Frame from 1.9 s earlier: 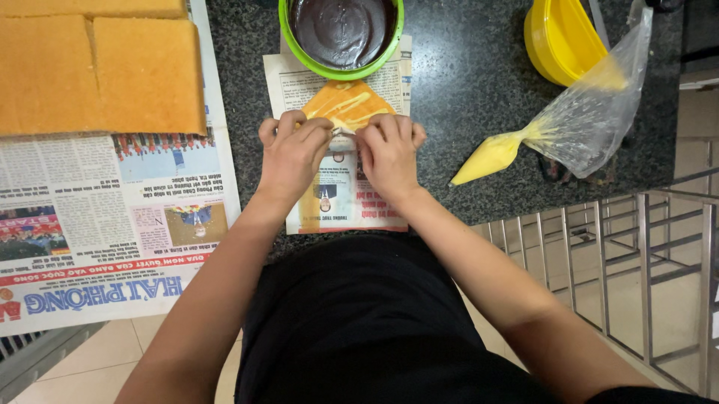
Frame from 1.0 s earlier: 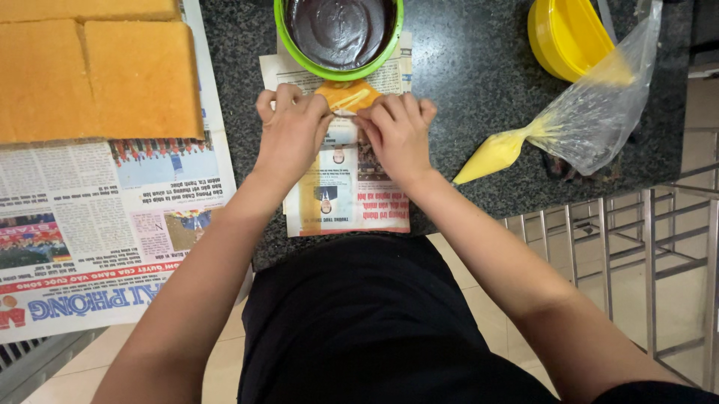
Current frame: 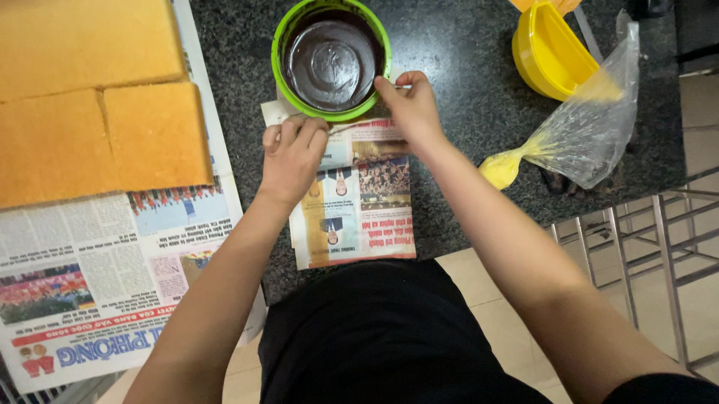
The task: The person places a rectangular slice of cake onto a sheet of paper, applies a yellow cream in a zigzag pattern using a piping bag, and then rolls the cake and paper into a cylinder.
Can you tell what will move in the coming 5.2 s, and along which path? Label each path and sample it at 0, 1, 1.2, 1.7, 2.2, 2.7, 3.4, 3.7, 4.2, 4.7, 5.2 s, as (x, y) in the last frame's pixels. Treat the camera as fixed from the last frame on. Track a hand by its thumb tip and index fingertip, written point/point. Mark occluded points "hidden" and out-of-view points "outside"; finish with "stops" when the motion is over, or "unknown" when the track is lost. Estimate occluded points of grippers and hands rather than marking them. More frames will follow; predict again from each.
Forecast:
green bowl of chocolate: (331, 59) (322, 15) (322, 15) (322, 15) (322, 15) (315, 11) (320, 3) stops
orange cake slice: (336, 121) (339, 102) (339, 100) hidden hidden hidden hidden hidden hidden hidden hidden
small newspaper sheet: (342, 146) (340, 133) (340, 130) (339, 122) (335, 117) (336, 113) (337, 113) (338, 115) stops
left hand: (320, 142)/(324, 134) (326, 121)/(324, 106) (325, 116)/(322, 102) (322, 107)/(322, 88) (357, 147)/(341, 99) (354, 145)/(331, 86) (332, 145)/(329, 89) (333, 137)/(330, 95) (331, 135)/(327, 94) (332, 138)/(331, 101) (333, 142)/(330, 108)
right hand: (381, 82)/(396, 84) (347, 113)/(358, 104) (347, 103)/(348, 89) (342, 93)/(349, 84) (341, 83)/(355, 80) (344, 68)/(349, 69) (352, 138)/(335, 87) (356, 144)/(341, 98) (348, 149)/(337, 94) (348, 149)/(340, 102) (349, 151)/(345, 108)

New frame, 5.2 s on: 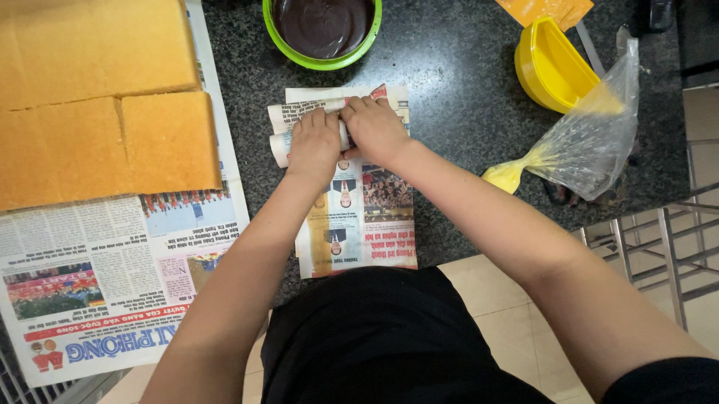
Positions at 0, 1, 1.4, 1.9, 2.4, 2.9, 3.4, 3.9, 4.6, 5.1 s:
green bowl of chocolate: (321, 19) (321, 19) (321, 19) (321, 19) (321, 19) (321, 19) (321, 19) (319, 10) (444, 48) (451, 50)
small newspaper sheet: (340, 128) (341, 125) (339, 123) (338, 112) (335, 111) (332, 110) (324, 96) (323, 87) (270, 48) outside
small newspaper sheet: (355, 205) (355, 205) (355, 205) (355, 205) (355, 205) (355, 205) (349, 189) (338, 177) stops
left hand: (335, 150)/(332, 116) (338, 154)/(338, 111) (340, 152)/(332, 110) (344, 147)/(323, 103) (348, 154)/(352, 138) (349, 155)/(338, 139) (324, 83)/(325, 96) (329, 73)/(317, 92) (268, 41)/(269, 38) outside
right hand: (350, 159)/(346, 117) (376, 78)/(396, 54) (346, 146)/(343, 105) (347, 134)/(350, 103) (347, 114)/(344, 85) (347, 126)/(328, 86) (354, 112)/(342, 74) (370, 36)/(365, 54) (466, 100)/(454, 92) outside

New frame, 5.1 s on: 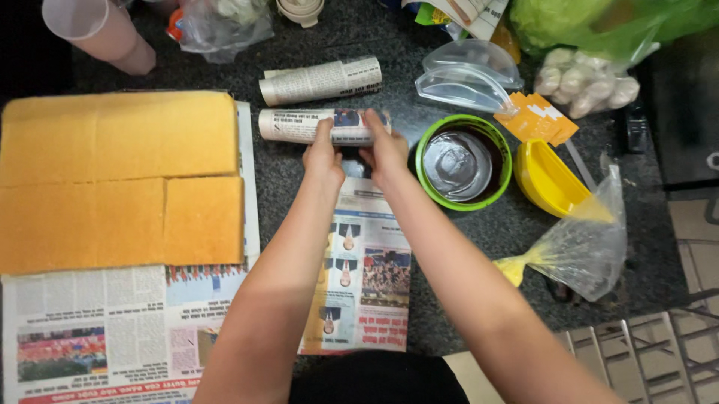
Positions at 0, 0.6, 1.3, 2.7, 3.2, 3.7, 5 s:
piping bag of yellow cream: (550, 250) (550, 250) (550, 250) (550, 250) (550, 250) (550, 250) (558, 277)
orange cake slice: (203, 220) (203, 220) (203, 220) (203, 220) (206, 229) (225, 251) (369, 321)
small newspaper sheet: (355, 267) (355, 267) (353, 284) (354, 304) (363, 305) stops
left hand: (329, 121)/(328, 123) (332, 115)/(320, 129) (386, 322)/(378, 285) (286, 332)/(272, 316) (180, 264)/(182, 258) (191, 280)/(195, 268) (326, 353)/(305, 330)
right hand: (371, 113)/(371, 123) (364, 105)/(394, 108) (445, 305)/(450, 296) (379, 325)/(387, 309) (225, 212)/(231, 213) (248, 248)/(255, 244) (513, 299)/(537, 310)

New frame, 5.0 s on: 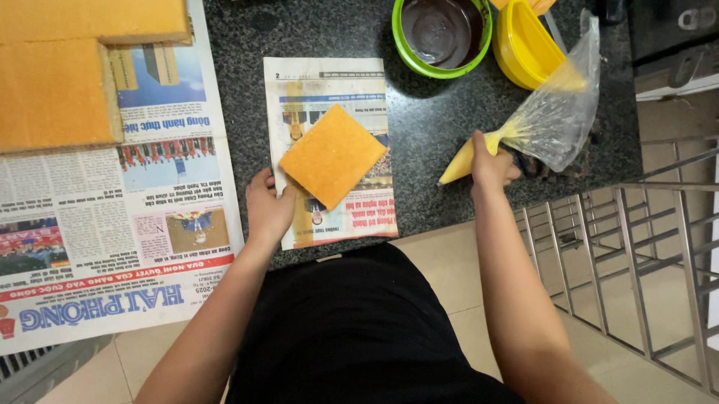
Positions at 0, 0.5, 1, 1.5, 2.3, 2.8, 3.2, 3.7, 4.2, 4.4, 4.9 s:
piping bag of yellow cream: (517, 126) (545, 143) (457, 127) (450, 125) (445, 150) (383, 164) (459, 168) (423, 182) (411, 193) (433, 196) (511, 183)
left hand: (290, 186)/(266, 170) (270, 149)/(270, 129) (266, 136)/(279, 116) stops
right hand: (475, 138)/(495, 151) (513, 136)/(499, 133) (445, 100)/(409, 129) (434, 95)/(400, 120) (439, 116)/(406, 140) (372, 141)/(342, 167) (456, 136)/(420, 157) (413, 159)/(379, 179) (405, 172)/(374, 201) (423, 168)/(392, 196) (491, 154)/(473, 163)

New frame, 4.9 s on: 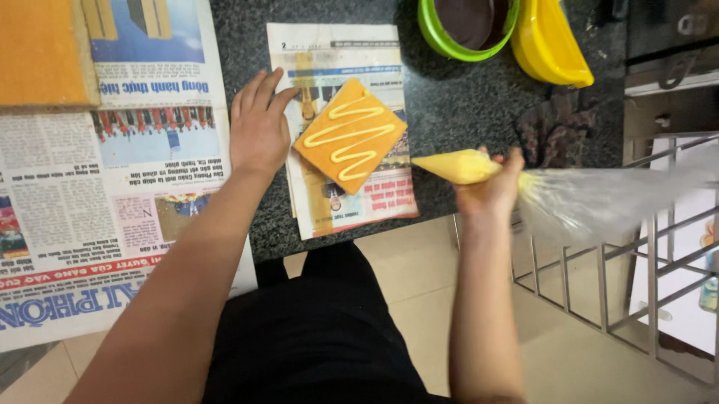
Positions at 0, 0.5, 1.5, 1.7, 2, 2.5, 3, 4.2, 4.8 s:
piping bag of yellow cream: (537, 183) (545, 143) (541, 151) stops
left hand: (277, 113)/(293, 92) (279, 114)/(297, 97) (276, 118)/(299, 97) (274, 117)/(297, 98) (275, 118)/(296, 97) (276, 118)/(298, 96) (273, 119)/(297, 97) (280, 187)/(285, 155) (331, 235)/(323, 230)
right hand: (514, 151)/(495, 160) (502, 134)/(522, 133) (346, 139)/(359, 102) (337, 143)/(345, 107) (345, 164)/(349, 130) (380, 182)/(374, 147) (392, 174)/(379, 150) (404, 236)/(404, 214) (399, 212)/(402, 209)

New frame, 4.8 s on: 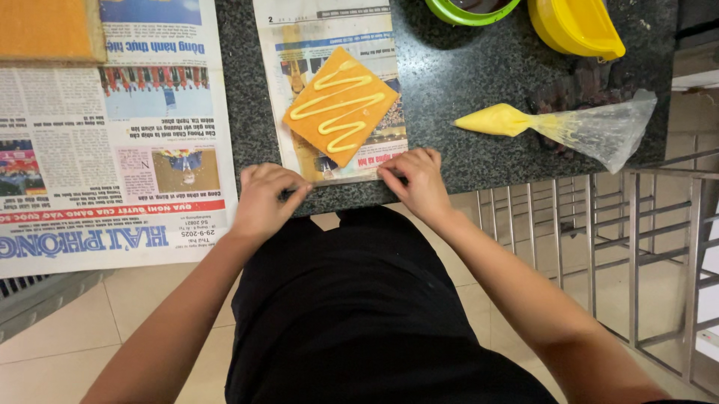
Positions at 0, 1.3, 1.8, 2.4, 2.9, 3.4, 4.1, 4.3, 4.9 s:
green bowl of chocolate: (472, 4) (472, 4) (472, 4) outside outside outside outside (315, 9) (315, 9)
left hand: (309, 191)/(303, 187) (326, 209)/(340, 181) (323, 211)/(318, 175) (314, 190)/(328, 162) (310, 189)/(314, 166) (317, 185)/(314, 178) (317, 186)/(315, 175) (317, 187)/(315, 174) (314, 179)/(313, 175)
right hand: (381, 174)/(385, 171) (358, 206)/(346, 180) (395, 192)/(394, 161) (497, 3)/(484, 13) outside outside outside (398, 31)/(398, 30) (345, 192)/(343, 184)

